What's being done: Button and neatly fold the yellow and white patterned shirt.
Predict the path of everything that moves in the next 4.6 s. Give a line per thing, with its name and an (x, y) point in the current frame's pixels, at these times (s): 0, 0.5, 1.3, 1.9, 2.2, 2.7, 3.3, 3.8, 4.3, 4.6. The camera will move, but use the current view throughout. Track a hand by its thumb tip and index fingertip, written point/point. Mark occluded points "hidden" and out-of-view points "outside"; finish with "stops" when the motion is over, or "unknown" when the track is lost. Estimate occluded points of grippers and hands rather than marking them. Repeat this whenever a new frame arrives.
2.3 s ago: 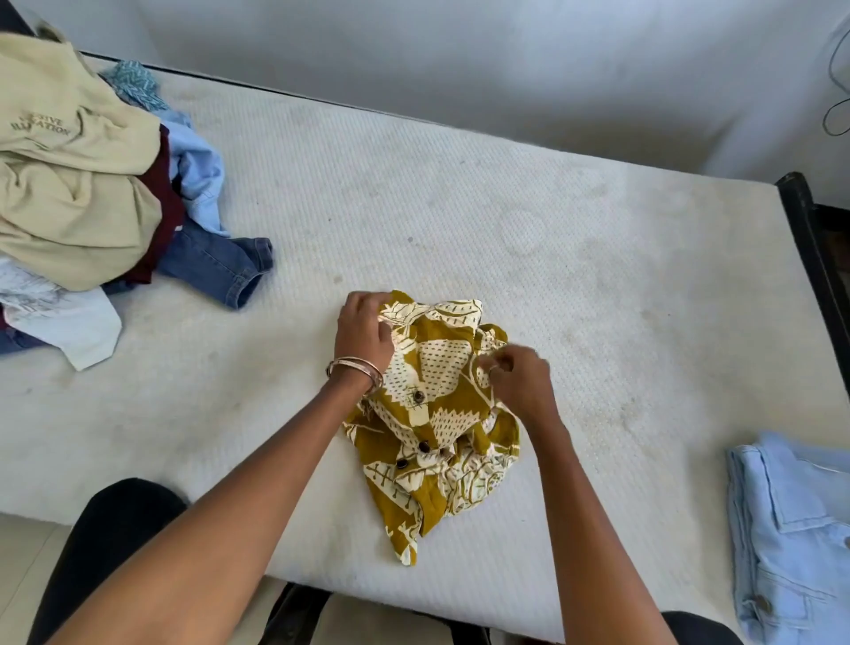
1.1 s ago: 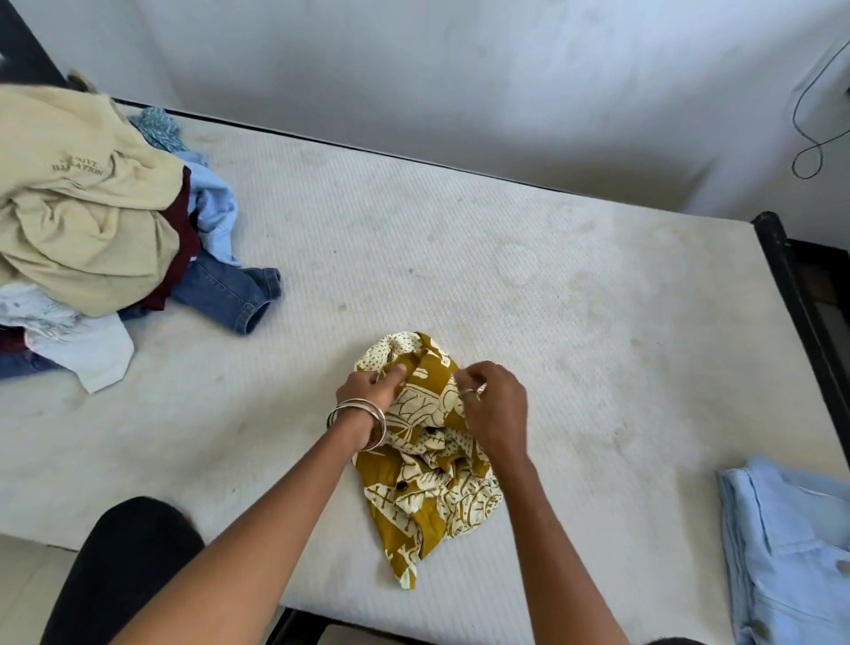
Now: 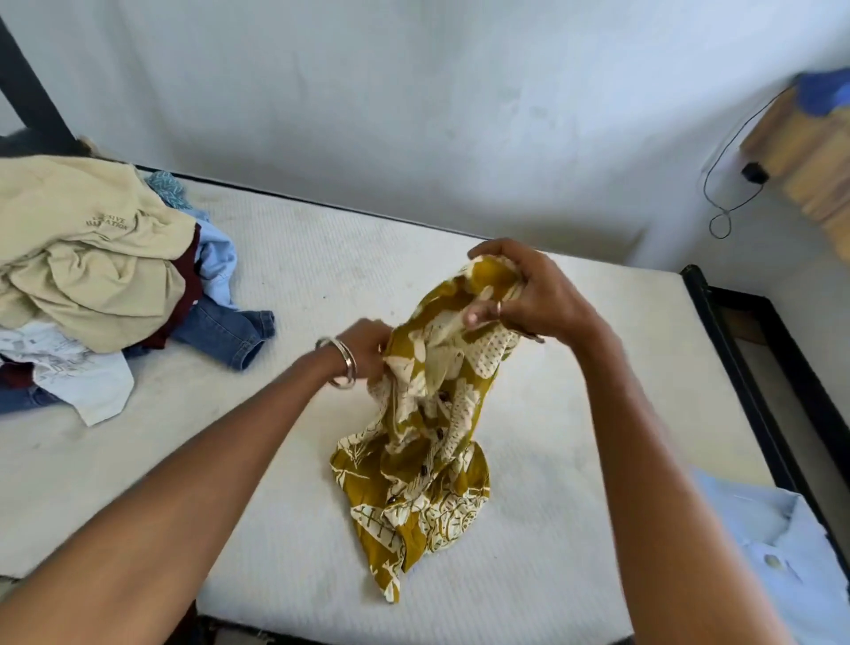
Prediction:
yellow and white patterned shirt: (428, 419) (459, 279) (435, 325) (429, 353) (418, 437) (418, 437) (419, 423) (417, 439) (413, 460) (417, 458)
left hand: (393, 349)/(396, 340) (345, 105)/(353, 88) (342, 192)/(345, 187) (298, 387)/(313, 371) (291, 496)/(308, 475) (329, 586)/(324, 578) (375, 559)/(339, 510) (382, 525)/(370, 515) (348, 511)/(324, 504) (393, 435)/(390, 405)
right hand: (467, 319)/(478, 253) (613, 181)/(622, 163) (589, 250)/(574, 234) (549, 416)/(522, 388) (541, 547)/(504, 514) (479, 598)/(485, 582) (441, 539)/(461, 540) (441, 533)/(449, 526) (473, 531)/(474, 536) (438, 435)/(439, 425)

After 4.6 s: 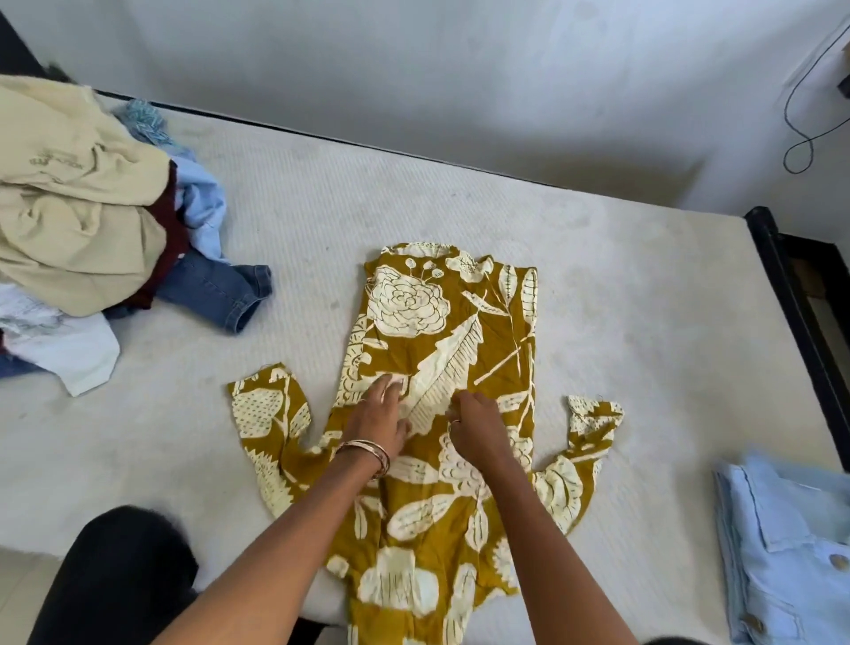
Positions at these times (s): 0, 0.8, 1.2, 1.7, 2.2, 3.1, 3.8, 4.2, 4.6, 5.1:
yellow and white patterned shirt: (432, 432) (430, 395) (433, 391) (429, 424) (429, 424) (429, 429) (419, 432) (422, 431) (419, 426) (412, 427)
left hand: (405, 407)/(401, 374) (351, 241)/(354, 244) (386, 243)/(380, 234) (364, 396)/(342, 362) (309, 456)/(314, 430) (464, 592)/(518, 527) (343, 439)/(340, 466) (473, 438)/(462, 411) (511, 383)/(484, 375) (461, 393)/(458, 402)
right hand: (456, 409)/(457, 396) (541, 276)/(542, 276) (514, 277)/(524, 265) (526, 386)/(535, 376) (571, 494)/(580, 473) (587, 490)/(616, 473) (436, 549)/(407, 540) (515, 412)/(515, 394) (503, 329)/(515, 306) (476, 324)/(472, 297)

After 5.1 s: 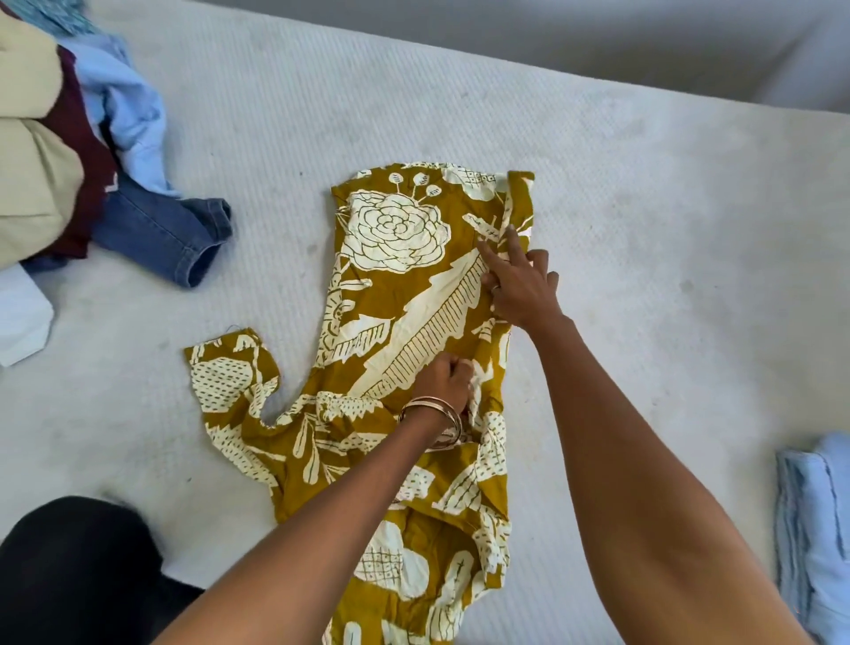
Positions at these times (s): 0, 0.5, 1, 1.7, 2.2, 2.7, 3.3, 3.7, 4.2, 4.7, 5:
yellow and white patterned shirt: (409, 399) (406, 410) (407, 427) (398, 442) (413, 418) (418, 408) (416, 415) (409, 414) (397, 410) (394, 388) (419, 395)
left hand: (467, 362)/(464, 370) (477, 488)/(437, 420) (355, 446)/(329, 413) (331, 388)/(332, 402) (462, 325)/(450, 315) (450, 327)/(428, 322) (465, 376)/(441, 324) (410, 431)/(402, 379) (302, 402)/(289, 381) (293, 395)/(300, 368) (376, 417)/(368, 374)
right hand: (488, 273)/(484, 237) (513, 429)/(528, 418) (491, 507)/(506, 496) (464, 561)/(466, 560) (542, 532)/(518, 535) (474, 339)/(490, 336) (507, 358)/(519, 355) (468, 467)/(499, 441) (350, 339)/(365, 305) (327, 272)/(350, 238) (395, 265)/(421, 228)

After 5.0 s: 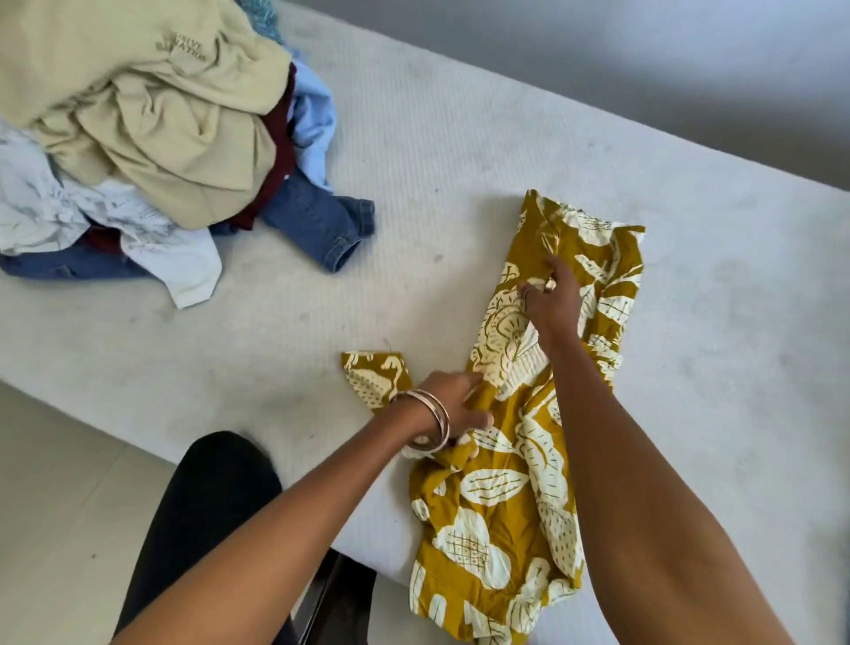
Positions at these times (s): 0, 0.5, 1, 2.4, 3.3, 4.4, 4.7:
yellow and white patterned shirt: (525, 406) (521, 410) (527, 405) (534, 431) (543, 442) (525, 420) (529, 425)
left hand: (494, 416)/(481, 378) (469, 413)/(457, 364) (504, 449)/(493, 432) (492, 504)/(491, 463) (494, 525)/(486, 479) (470, 417)/(449, 402) (463, 486)/(436, 460)
right hand: (519, 287)/(545, 259) (509, 286)/(517, 240) (550, 303)/(544, 264) (601, 486)/(612, 470) (626, 494)/(669, 480) (544, 372)/(576, 357) (569, 501)/(577, 507)

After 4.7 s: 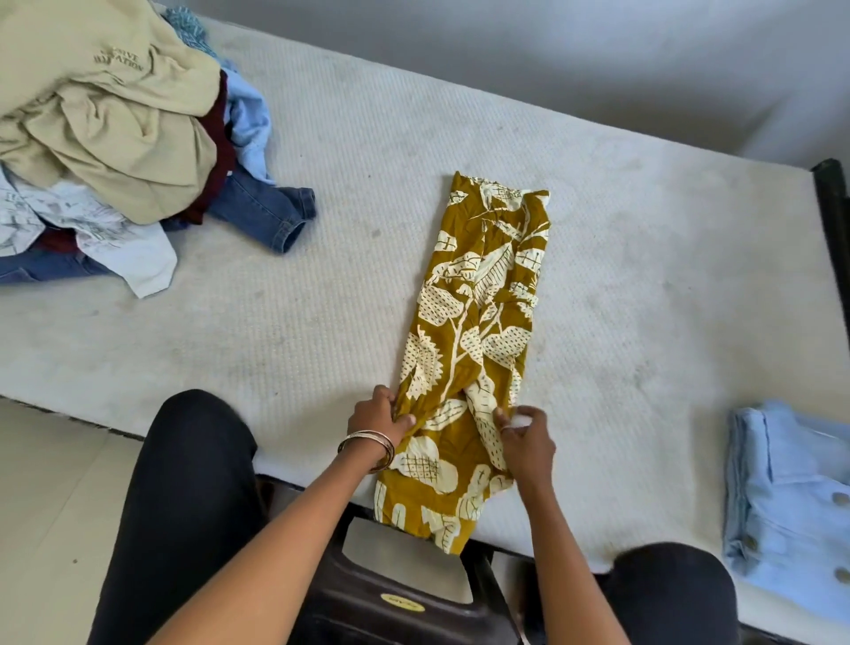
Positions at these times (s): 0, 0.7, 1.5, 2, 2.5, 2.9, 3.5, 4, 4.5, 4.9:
yellow and white patterned shirt: (465, 359) (466, 366) (453, 400) (455, 367) (453, 366) (449, 368) (447, 373) (446, 377) (445, 377) (447, 368)
left hand: (414, 417)/(391, 402) (349, 408)/(373, 375) (397, 439)/(394, 460) (418, 296)/(416, 340) (414, 328)/(407, 339) (424, 314)/(409, 300) (414, 275)/(413, 276) (452, 255)/(428, 249) (449, 259)/(444, 256) (421, 297)/(401, 289)
right hand: (501, 413)/(510, 420) (547, 456)/(538, 410) (478, 472)/(449, 457) (497, 326)/(494, 354) (510, 342)/(504, 342) (504, 320)/(516, 308) (506, 276)/(493, 272) (513, 280)/(516, 265) (512, 258)/(510, 249) (507, 310)/(527, 299)

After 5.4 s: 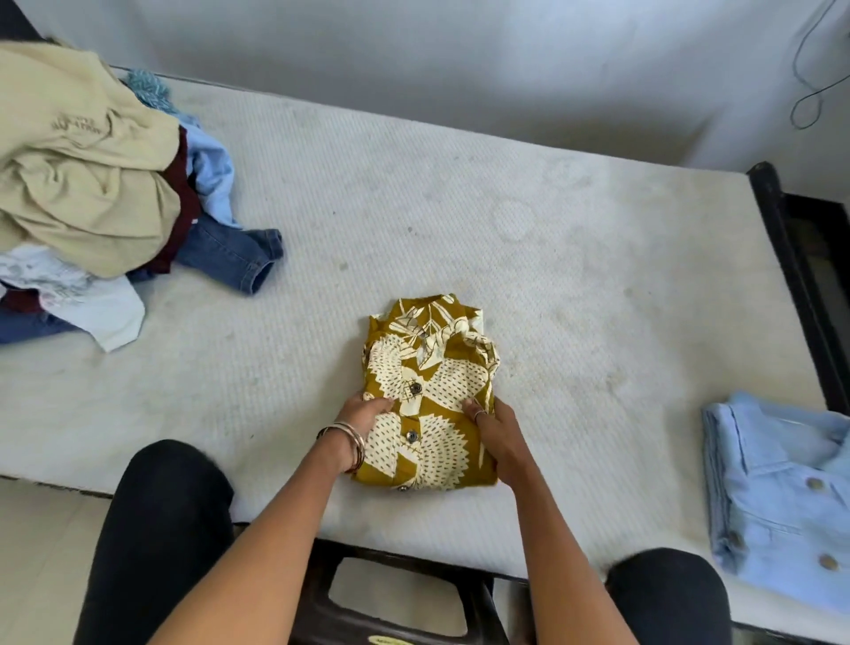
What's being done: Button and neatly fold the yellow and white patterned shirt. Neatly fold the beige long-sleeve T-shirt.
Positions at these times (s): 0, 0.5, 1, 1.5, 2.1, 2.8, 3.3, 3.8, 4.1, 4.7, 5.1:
yellow and white patterned shirt: (428, 396) (581, 429) outside (818, 495) (792, 456) stops
beige long-sleeve T-shirt: (82, 157) (82, 157) (82, 157) (82, 157) (82, 157) (82, 157) (82, 157) (114, 164) (271, 191) (435, 322) (416, 380)
left hand: (392, 403)/(390, 400) (590, 408)/(555, 369) (841, 487)/(791, 433) (798, 551)/(746, 480) (707, 503)/(715, 502) (228, 311)/(243, 295) outside outside outside (217, 203)/(200, 195) (408, 422)/(410, 392)
right hand: (466, 401)/(470, 399) (644, 421)/(642, 394) outside outside (783, 527)/(785, 491) (319, 351)/(312, 340) (160, 242)/(147, 219) (111, 216)/(138, 160) (196, 97)/(208, 105) (555, 233)/(550, 234) (474, 437)/(488, 401)

